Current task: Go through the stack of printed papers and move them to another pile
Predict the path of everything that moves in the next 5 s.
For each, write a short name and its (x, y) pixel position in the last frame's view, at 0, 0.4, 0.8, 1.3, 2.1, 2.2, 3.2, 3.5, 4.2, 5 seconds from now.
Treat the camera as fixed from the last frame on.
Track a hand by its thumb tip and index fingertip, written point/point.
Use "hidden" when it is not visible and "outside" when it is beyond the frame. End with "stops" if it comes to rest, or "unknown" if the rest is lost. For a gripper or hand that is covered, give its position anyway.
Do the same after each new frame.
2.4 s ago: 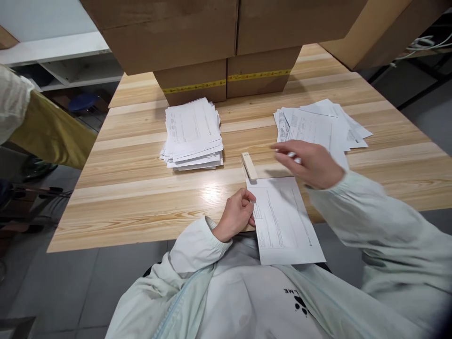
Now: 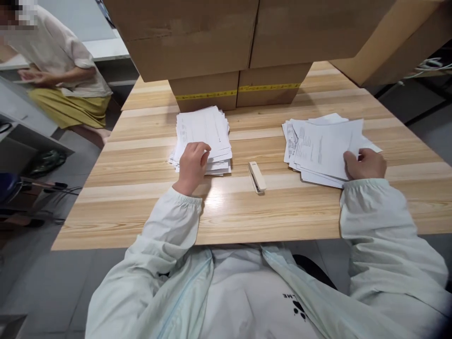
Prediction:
set of printed sheets: (200, 130) (200, 130) (199, 132) (199, 127) (195, 129) (196, 126) (191, 128) (191, 128) (182, 123) (252, 179)
left hand: (205, 154)/(210, 153) (212, 151)/(209, 149) (203, 147)/(204, 150) (207, 146)/(210, 153) (211, 138)/(204, 146) (209, 139)/(203, 144) (204, 137)/(204, 142) (205, 137)/(203, 142) (190, 137)/(188, 148) (209, 165)/(205, 159)

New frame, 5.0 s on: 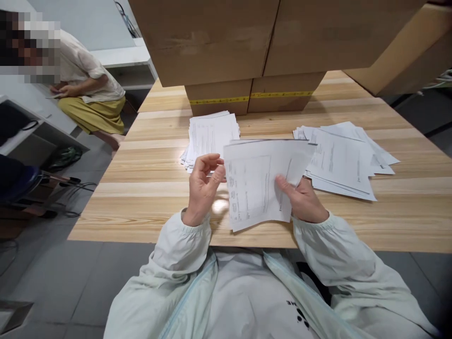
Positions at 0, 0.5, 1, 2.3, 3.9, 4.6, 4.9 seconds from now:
set of printed sheets: (263, 182) (256, 193) (255, 193) (265, 196) (301, 244) (310, 232) (313, 237)
left hand: (224, 165)/(219, 160) (229, 171)/(218, 175) (226, 174)/(215, 176) (227, 182)/(206, 175) (278, 230)/(261, 211) (286, 231)/(286, 220) (281, 230)/(286, 219)
right hand: (277, 175)/(268, 173) (284, 177)/(274, 185) (283, 180)/(278, 189) (283, 201)/(279, 194) (316, 230)/(308, 230) (314, 212)/(306, 207) (335, 193)/(332, 184)

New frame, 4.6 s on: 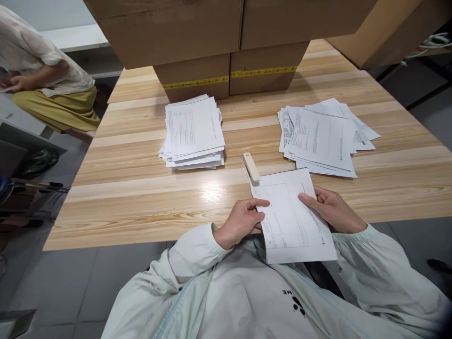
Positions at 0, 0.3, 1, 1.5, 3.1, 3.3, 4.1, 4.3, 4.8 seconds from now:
set of printed sheets: (292, 216) (295, 221) (290, 231) (288, 230) (317, 132) (314, 139) stops
set of printed sheets: (194, 125) (194, 125) (194, 125) (194, 125) (194, 125) (194, 125) (185, 116) (187, 118) (190, 126)
left hand: (269, 217)/(270, 206) (266, 217)/(270, 205) (266, 217)/(270, 205) (265, 218)/(270, 205) (200, 144)/(205, 141) (202, 144)/(205, 142) (196, 122)/(197, 134) (198, 128)/(196, 134) (188, 140)/(184, 123)
right hand: (297, 196)/(291, 191) (316, 175)/(314, 166) (232, 154)/(234, 163) (233, 155)/(233, 162) (333, 112)/(329, 118) unknown

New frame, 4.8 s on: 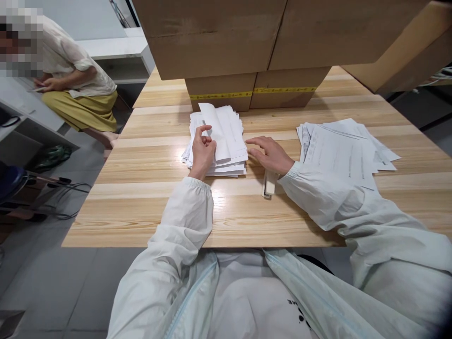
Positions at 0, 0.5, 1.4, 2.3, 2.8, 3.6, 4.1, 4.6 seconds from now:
set of printed sheets: (215, 134) (216, 133) (218, 132) (215, 127) (233, 133) (265, 201) (266, 204) (279, 242)
left hand: (213, 147)/(212, 130) (212, 146)/(218, 140) (213, 146)/(219, 140) (220, 128)/(217, 143) (246, 168)/(248, 171) (237, 198)/(233, 188) (231, 199)/(230, 198) (254, 223)/(236, 194)
right hand: (250, 150)/(245, 144) (244, 155)/(244, 144) (240, 145)/(242, 137) (230, 148)/(218, 135) (232, 147)/(232, 147) (270, 209)/(265, 199) (270, 209)/(267, 199) (301, 233)/(301, 216)

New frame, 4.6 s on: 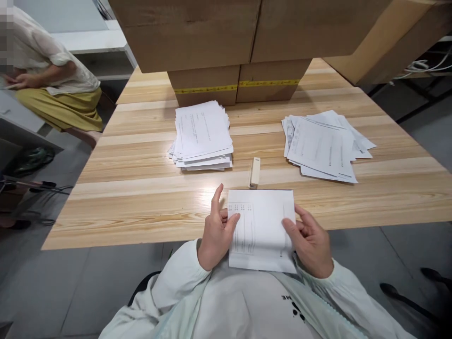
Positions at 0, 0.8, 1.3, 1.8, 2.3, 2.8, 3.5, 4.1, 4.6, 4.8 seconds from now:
set of printed sheets: (261, 229) (275, 224) (278, 221) (274, 220) (276, 219) (258, 217) (326, 141) (319, 137) stops
left hand: (238, 213)/(221, 186) (248, 208)/(254, 207) (250, 208)/(252, 202) (250, 207)/(253, 204) (249, 207)/(253, 205) (226, 218)/(232, 222) (208, 148)/(208, 144) (214, 150)/(210, 140) (215, 152)/(211, 142) (215, 151)/(212, 144)
right hand: (283, 219)/(284, 203) (294, 216)/(302, 199) (274, 158)/(268, 155) (235, 160)/(235, 166) (235, 159)/(234, 162) (295, 189)/(283, 168) (339, 136)/(344, 134) (245, 138)/(242, 139) (229, 140)/(231, 141) (224, 139)/(225, 138)

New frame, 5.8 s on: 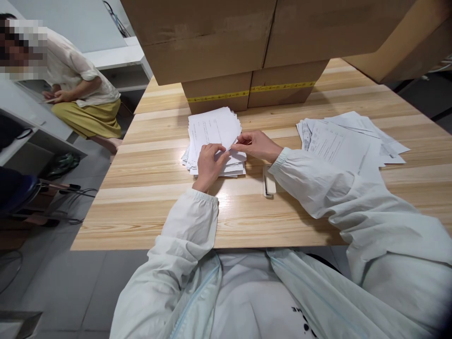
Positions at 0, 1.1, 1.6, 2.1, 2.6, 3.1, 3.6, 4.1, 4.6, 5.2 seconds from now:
set of printed sheets: (213, 132) (214, 134) (215, 133) (220, 126) (254, 172) (256, 197) (251, 199) (250, 205) (250, 205) (249, 200)
left hand: (227, 153)/(226, 153) (214, 149)/(216, 143) (221, 149)/(223, 148) (228, 151)/(231, 153) (208, 177)/(201, 168) (229, 195)/(234, 192) (219, 197)/(216, 192) (224, 202)/(218, 199) (223, 205)/(217, 203) (222, 206)/(217, 204)
right hand: (231, 148)/(235, 149) (234, 154)/(243, 154) (234, 150)/(233, 147) (237, 120)/(236, 139) (270, 162)/(262, 160) (277, 193)/(270, 189) (271, 205)/(267, 197) (262, 206)/(259, 201) (259, 207)/(257, 201) (265, 206)/(259, 201)

